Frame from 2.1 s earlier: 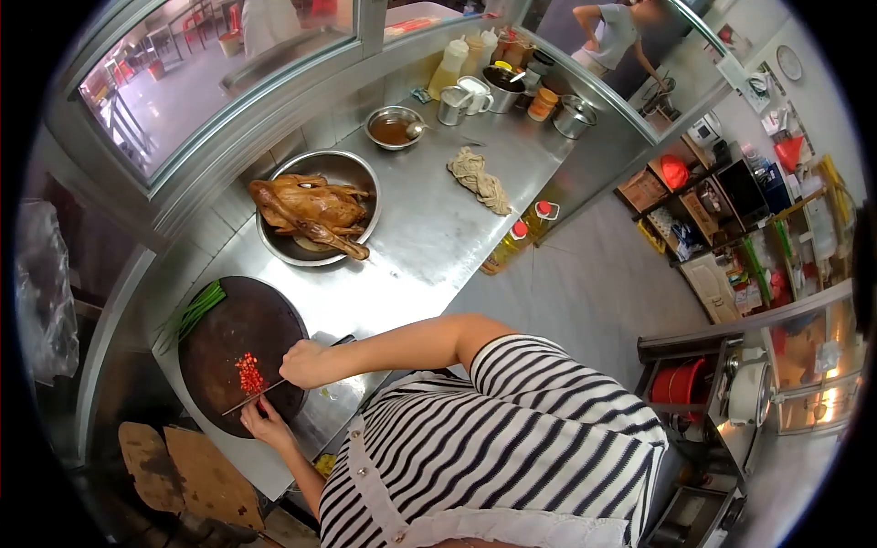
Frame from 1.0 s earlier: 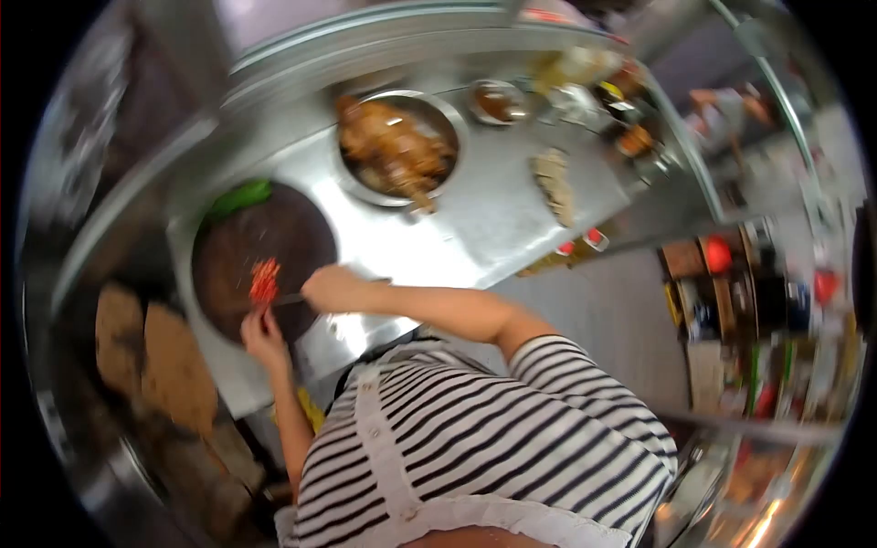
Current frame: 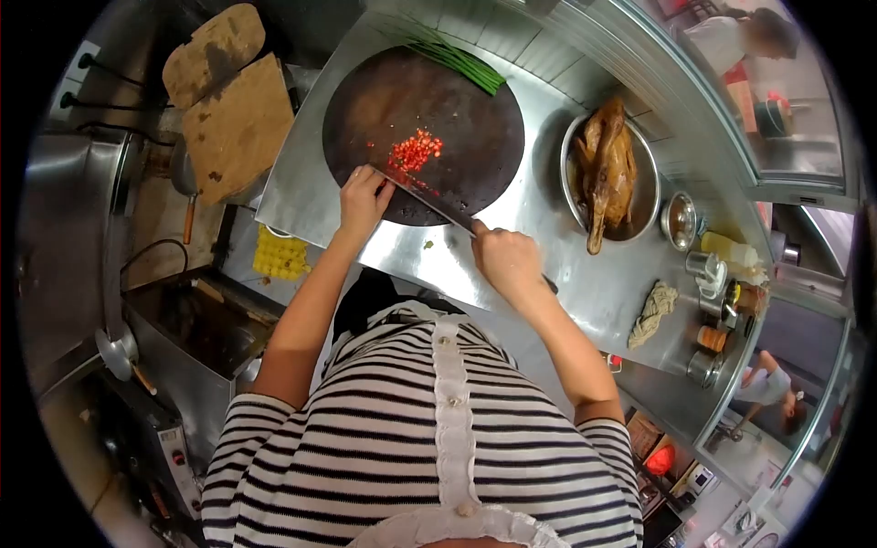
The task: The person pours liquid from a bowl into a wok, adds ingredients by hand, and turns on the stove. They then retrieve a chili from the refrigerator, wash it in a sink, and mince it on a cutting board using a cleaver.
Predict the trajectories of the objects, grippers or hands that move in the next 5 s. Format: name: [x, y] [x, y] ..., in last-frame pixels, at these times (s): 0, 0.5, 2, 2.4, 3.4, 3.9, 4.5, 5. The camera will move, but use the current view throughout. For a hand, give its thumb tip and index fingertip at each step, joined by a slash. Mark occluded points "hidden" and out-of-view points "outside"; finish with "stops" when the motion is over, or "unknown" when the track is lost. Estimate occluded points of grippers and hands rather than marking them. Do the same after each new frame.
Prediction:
steel cleaver with black handle: [428, 201] [423, 191] [427, 186] [428, 185] [419, 187] stops
red chili pepper: [412, 153] [417, 154] [430, 162] stops
right hand: [479, 240]/[481, 234] [473, 233]/[475, 228] [462, 233]/[463, 228] stops

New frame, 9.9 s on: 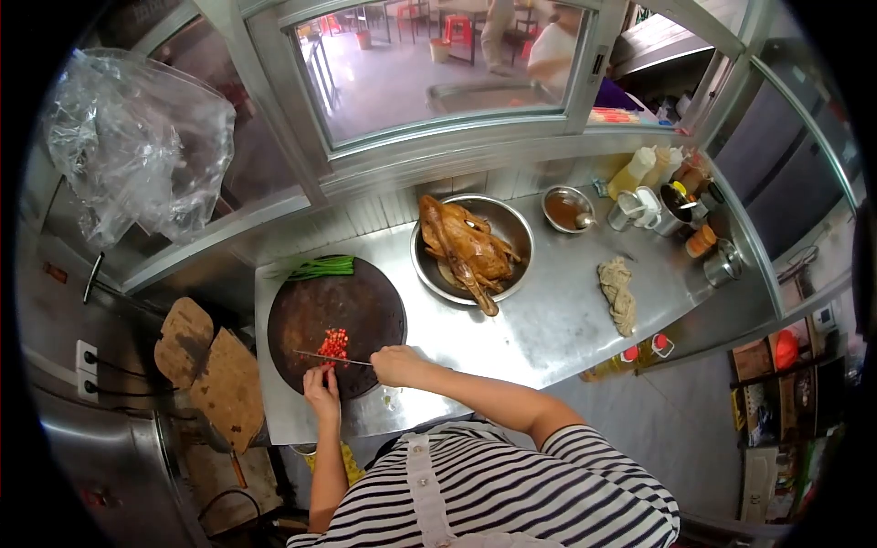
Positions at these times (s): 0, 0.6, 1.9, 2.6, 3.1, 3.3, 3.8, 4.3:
steel cleaver with black handle: [334, 359] [336, 359] [353, 355] [342, 372] [338, 369] [338, 372] [346, 376] [349, 375]

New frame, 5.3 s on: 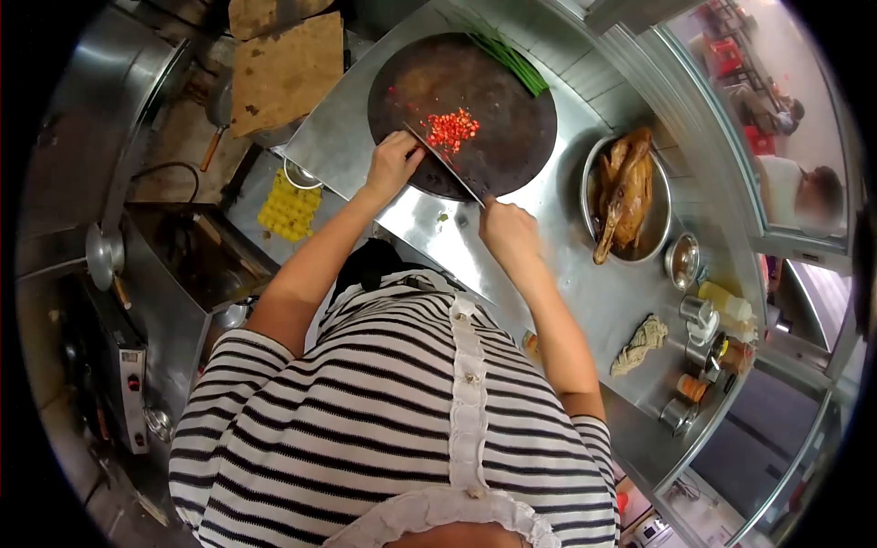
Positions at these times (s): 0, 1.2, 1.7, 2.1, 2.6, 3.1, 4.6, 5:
steel cleaver with black handle: [445, 166] [450, 157] [441, 162] [449, 169] [461, 172] [460, 165] [447, 158] [461, 175]
right hand: [485, 211]/[487, 208] [482, 206]/[487, 206] [477, 208]/[483, 208] [485, 215]/[489, 214] [490, 219]/[495, 219] [486, 213]/[488, 209] [478, 212]/[481, 219] [487, 229]/[489, 231]

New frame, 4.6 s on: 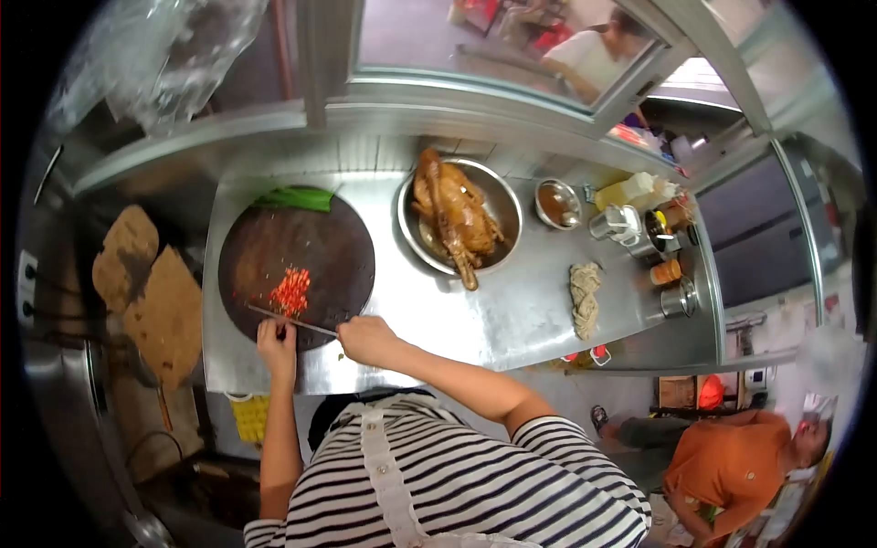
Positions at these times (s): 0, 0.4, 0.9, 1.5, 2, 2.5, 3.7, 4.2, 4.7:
steel cleaver with black handle: [296, 322] [311, 328] [300, 328] [309, 330] [313, 325] [313, 322] [322, 315] [327, 317] [332, 308]
left hand: [289, 324]/[284, 325] [288, 327]/[284, 327] [290, 325]/[284, 326] [288, 325]/[284, 322] [286, 326]/[282, 325] [286, 328]/[282, 326] [281, 323]/[278, 322] [281, 325]/[279, 320] [234, 292]/[236, 287]
right hand: [347, 340]/[354, 342] [359, 349]/[365, 347] [353, 357]/[356, 351] [360, 361]/[360, 353] [359, 347]/[366, 346] [359, 342]/[364, 339] [358, 336]/[371, 342] [357, 337]/[369, 345] [361, 344]/[372, 355]

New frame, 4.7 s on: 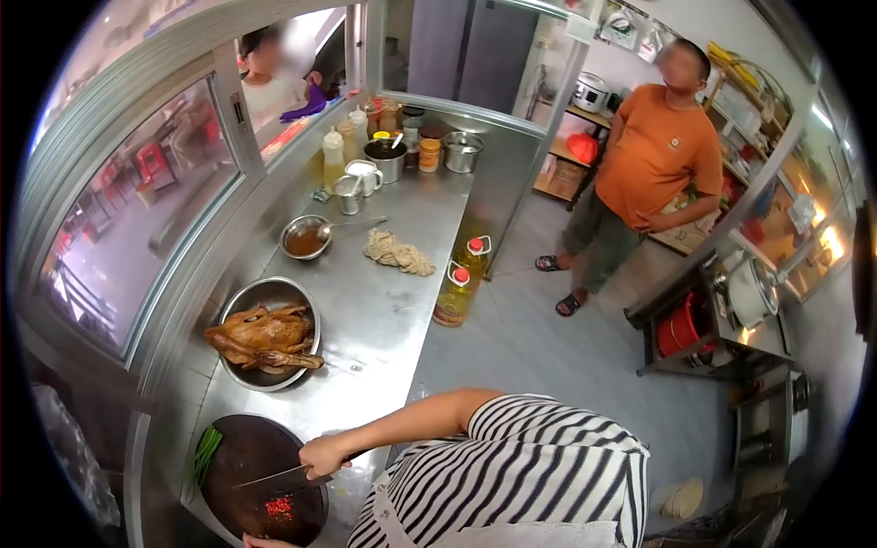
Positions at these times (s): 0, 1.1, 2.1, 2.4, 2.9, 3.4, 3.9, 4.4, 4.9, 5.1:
steel cleaver with black handle: [277, 482] [289, 487] [249, 468] [250, 479] [280, 501] [242, 522] [276, 507] [245, 477] [261, 480] [272, 480]
left hand: [247, 539]/[246, 535] [254, 545]/[250, 537] outside outside outside outside outside outside/[272, 537] outside/[278, 533] outside/[280, 538]
right hand: [315, 477]/[329, 473] [321, 485]/[341, 479] [284, 457]/[291, 446] [272, 458]/[275, 450] [299, 470]/[298, 463] [242, 489]/[240, 485] [273, 470]/[265, 470] [274, 467]/[285, 465] [287, 471]/[300, 471] [298, 472]/[310, 472]

